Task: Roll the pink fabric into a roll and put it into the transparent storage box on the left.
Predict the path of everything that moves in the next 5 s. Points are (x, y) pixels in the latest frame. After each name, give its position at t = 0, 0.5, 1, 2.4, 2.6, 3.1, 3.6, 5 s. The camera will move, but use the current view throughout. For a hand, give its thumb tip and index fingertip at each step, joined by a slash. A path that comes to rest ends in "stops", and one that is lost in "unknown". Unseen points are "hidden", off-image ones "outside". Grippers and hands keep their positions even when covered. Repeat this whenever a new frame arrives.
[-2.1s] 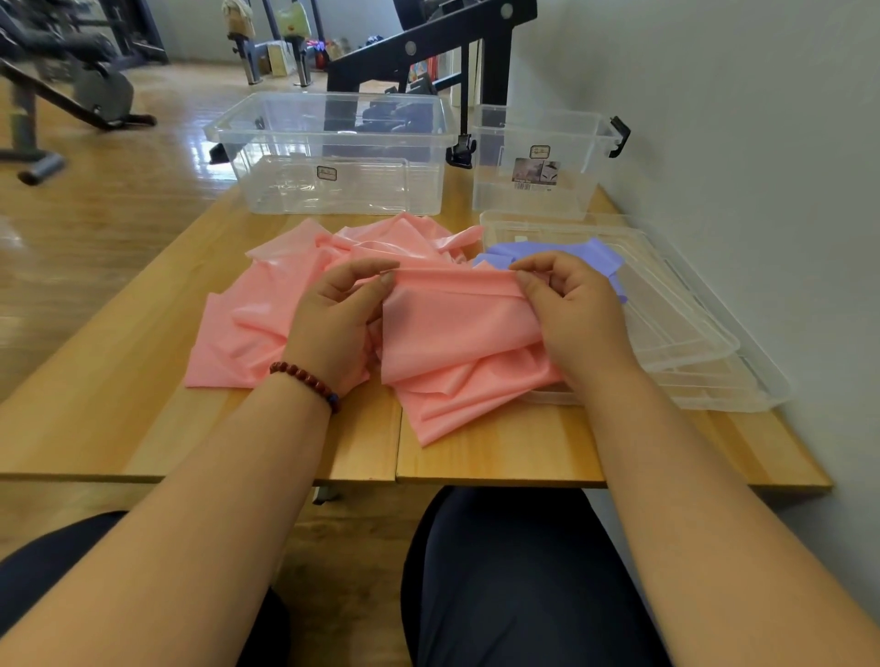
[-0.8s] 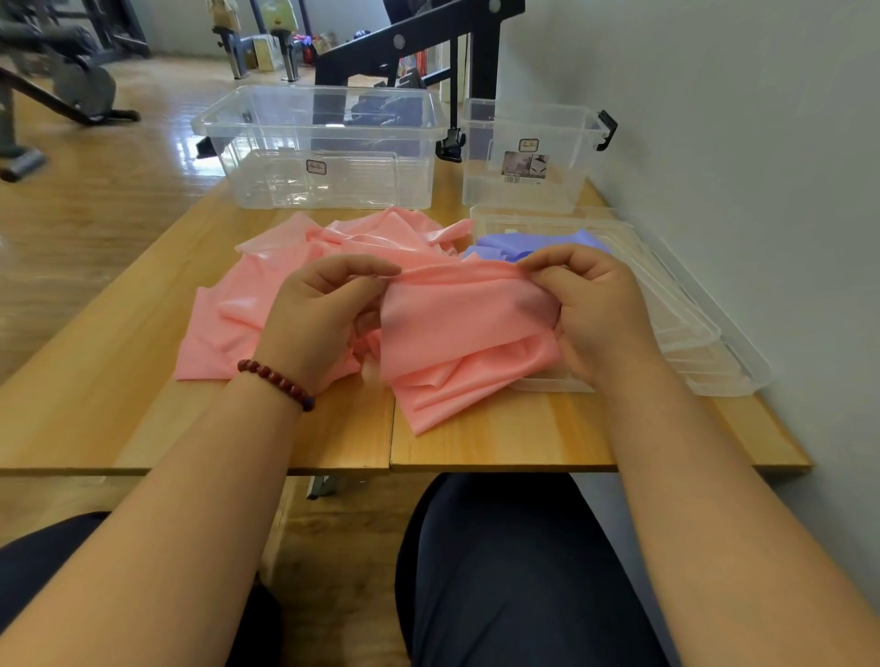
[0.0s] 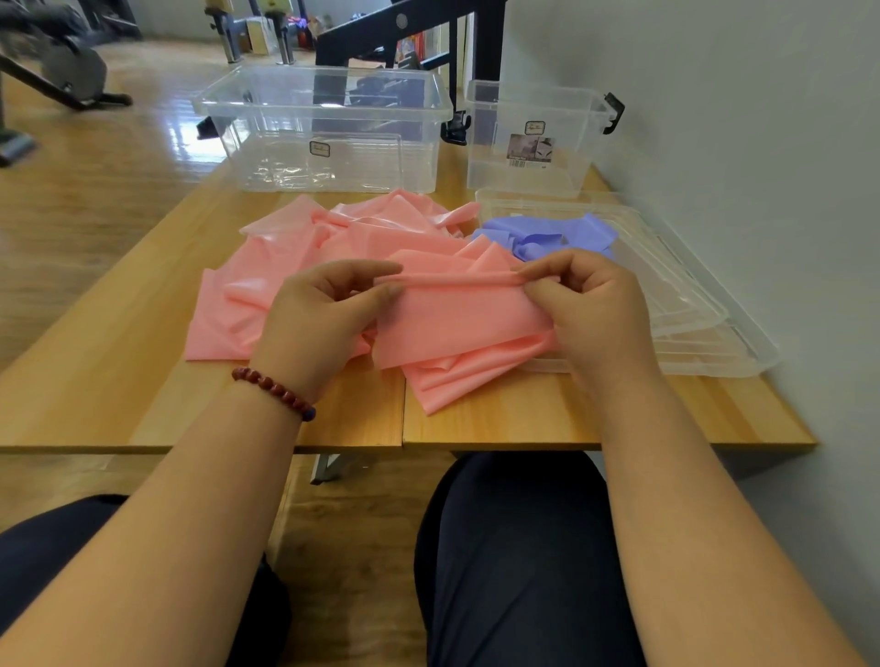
left hand: (399, 285)/(401, 265) (390, 286)/(411, 277) (383, 297)/(407, 290) (391, 288)/(399, 279) (392, 287)/(399, 268) (381, 287)/(405, 284) (395, 287)/(406, 272) (391, 283)/(401, 274)
right hand: (530, 283)/(518, 276) (532, 267)/(526, 267) (527, 278)/(522, 269) (525, 283)/(525, 270) (535, 273)/(531, 263) (550, 282)/(530, 265) (539, 275)/(532, 269) (539, 276)/(529, 261)

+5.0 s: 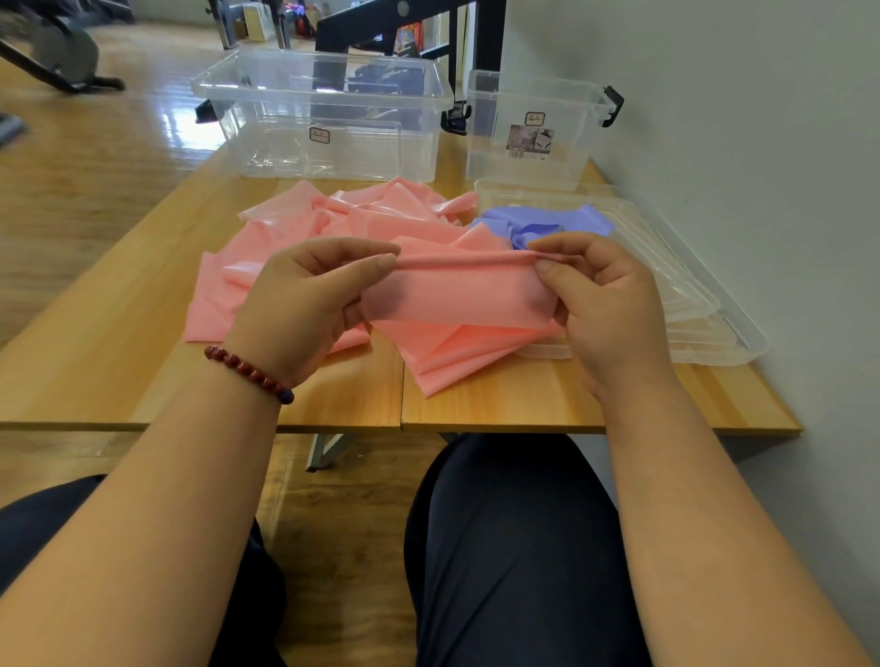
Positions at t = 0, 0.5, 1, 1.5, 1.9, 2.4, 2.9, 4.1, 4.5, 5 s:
left hand: (393, 265)/(402, 257) (405, 264)/(409, 251) (402, 261)/(409, 249) (390, 251)/(395, 241) (378, 262)/(401, 246) (368, 284)/(402, 273) (383, 278)/(396, 241) (373, 259)/(396, 247) (366, 268)/(394, 259) (380, 269)/(393, 253)
right hand: (538, 262)/(528, 246) (535, 249)/(556, 240) (542, 247)/(545, 227) (549, 243)/(542, 241) (531, 259)/(523, 246) (537, 273)/(522, 258) (530, 268)/(533, 250) (533, 259)/(530, 253) (543, 266)/(526, 255) (533, 263)/(527, 250)

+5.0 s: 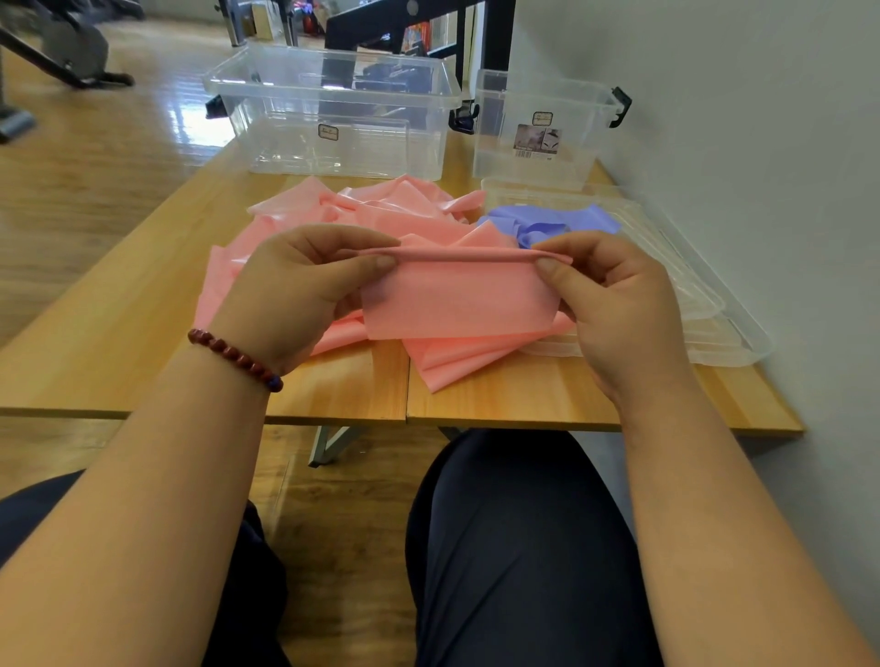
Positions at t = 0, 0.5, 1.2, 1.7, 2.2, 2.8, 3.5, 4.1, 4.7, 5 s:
left hand: (389, 263)/(401, 248) (365, 269)/(403, 255) (387, 263)/(399, 250) (387, 267)/(407, 261) (388, 262)/(406, 248) (390, 268)/(406, 243) (383, 269)/(405, 252) (387, 260)/(400, 245) (384, 266)/(391, 246) (376, 257)/(391, 237)
right hand: (540, 260)/(534, 247) (558, 264)/(540, 243) (545, 249)/(540, 238) (537, 261)/(542, 252) (544, 260)/(538, 248) (539, 258)/(539, 243) (542, 270)/(537, 252) (541, 265)/(540, 250) (530, 264)/(534, 233) (531, 255)/(527, 235)

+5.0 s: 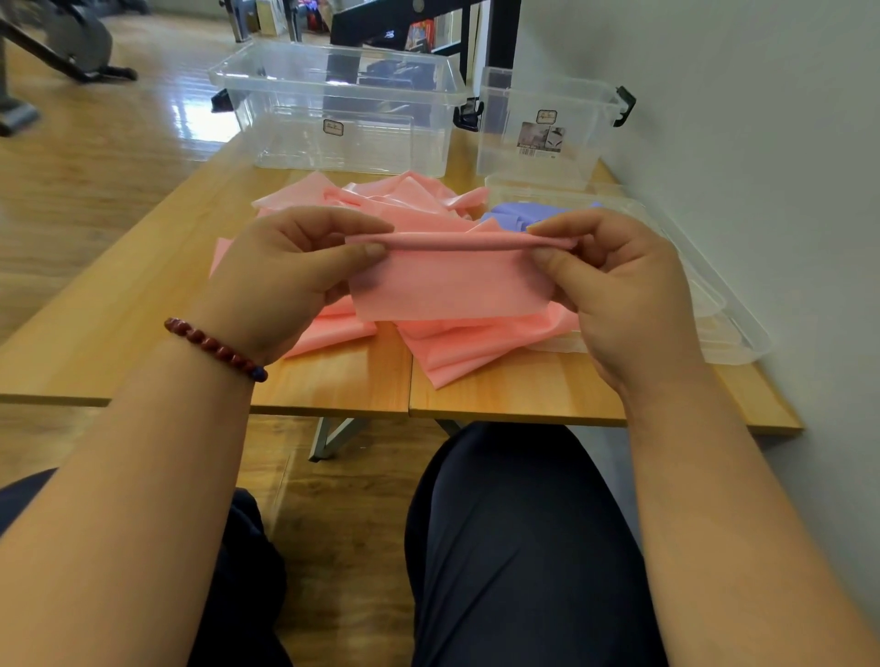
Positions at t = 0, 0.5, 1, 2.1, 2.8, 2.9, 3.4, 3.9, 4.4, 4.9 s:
left hand: (381, 249)/(395, 230) (389, 244)/(399, 222) (393, 226)/(398, 217) (389, 243)/(401, 224) (378, 243)/(402, 222) (377, 244)/(402, 223) (372, 263)/(411, 252) (393, 255)/(408, 237) (387, 251)/(403, 232) (384, 258)/(406, 244)
right hand: (534, 250)/(531, 229) (534, 257)/(528, 234) (547, 256)/(585, 217) (508, 241)/(510, 216) (494, 278)/(493, 244) (506, 260)/(502, 236) (529, 254)/(509, 227) (510, 244)/(514, 221) (521, 242)/(515, 233) (524, 260)/(514, 239)

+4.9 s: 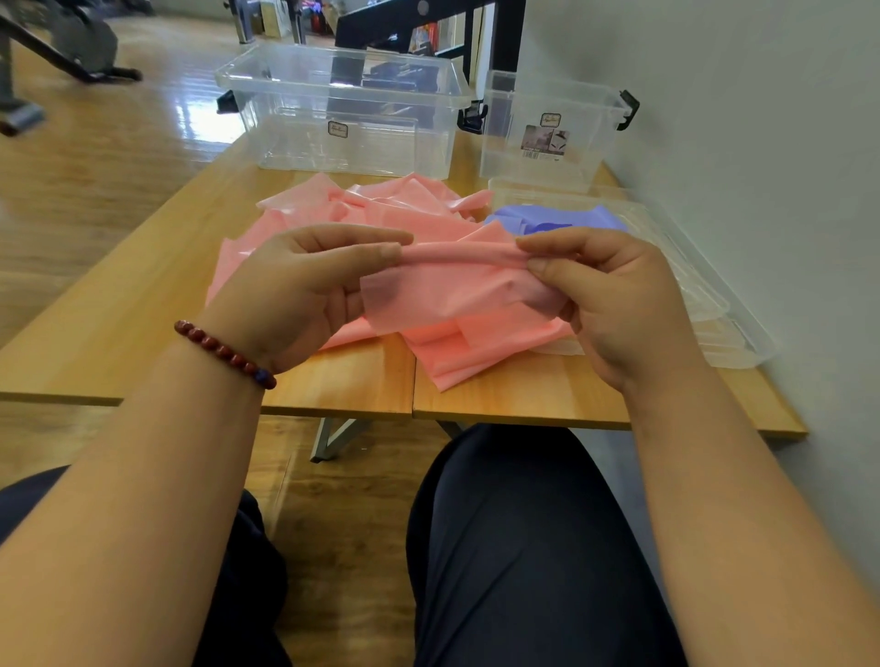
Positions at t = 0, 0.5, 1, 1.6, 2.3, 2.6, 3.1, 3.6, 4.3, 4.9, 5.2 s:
pink fabric strip: (461, 285) (463, 283) (464, 280) (459, 283) (460, 282) (459, 284) (458, 274) (460, 275) (459, 277) (469, 269) (466, 275)
left hand: (391, 258)/(413, 244) (392, 256)/(411, 242) (397, 257)/(421, 237) (394, 253)/(414, 247) (395, 257)/(413, 240) (400, 271)/(416, 245) (396, 248)/(406, 219) (402, 249)/(414, 223) (399, 246)/(407, 226) (404, 240)/(416, 213) (405, 246)/(414, 227)
right hand: (529, 261)/(520, 240) (525, 250)/(527, 234) (529, 253)/(526, 234) (521, 252)/(527, 242) (525, 253)/(532, 240) (519, 263)/(518, 249) (513, 246)/(513, 226) (512, 237)/(508, 221) (502, 245)/(513, 215) (515, 225)/(517, 199) (504, 228)/(512, 208)

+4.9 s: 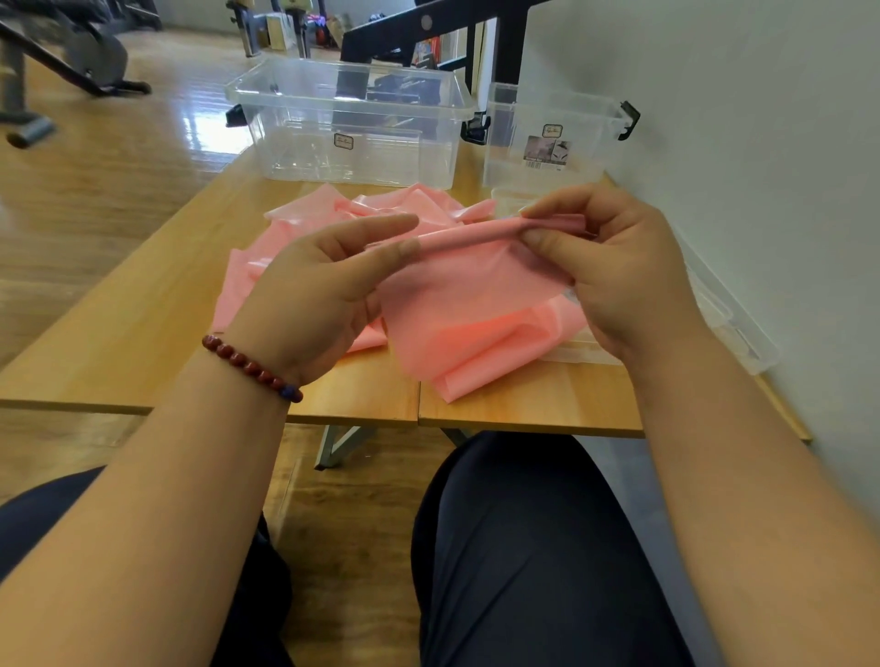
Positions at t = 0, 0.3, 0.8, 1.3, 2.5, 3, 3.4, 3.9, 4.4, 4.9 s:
pink fabric strip: (474, 279) (471, 285) (471, 295) (467, 293) (471, 300) (471, 303) (445, 286) (455, 268) (448, 311) (452, 311)
left hand: (411, 252)/(422, 224) (411, 257)/(420, 238) (420, 261)/(434, 246) (411, 266)/(419, 238) (425, 262)/(445, 243) (425, 266)/(429, 251) (418, 258)/(423, 237) (417, 281)/(451, 247) (423, 260)/(391, 200) (396, 254)/(392, 241)
right hand: (519, 236)/(521, 211) (508, 239)/(516, 219) (511, 245)/(516, 223) (503, 248)/(507, 214) (511, 232)/(513, 216) (510, 240)/(501, 218) (474, 257)/(472, 223) (408, 301)/(449, 243) (514, 293)/(500, 268) (515, 282)/(521, 262)

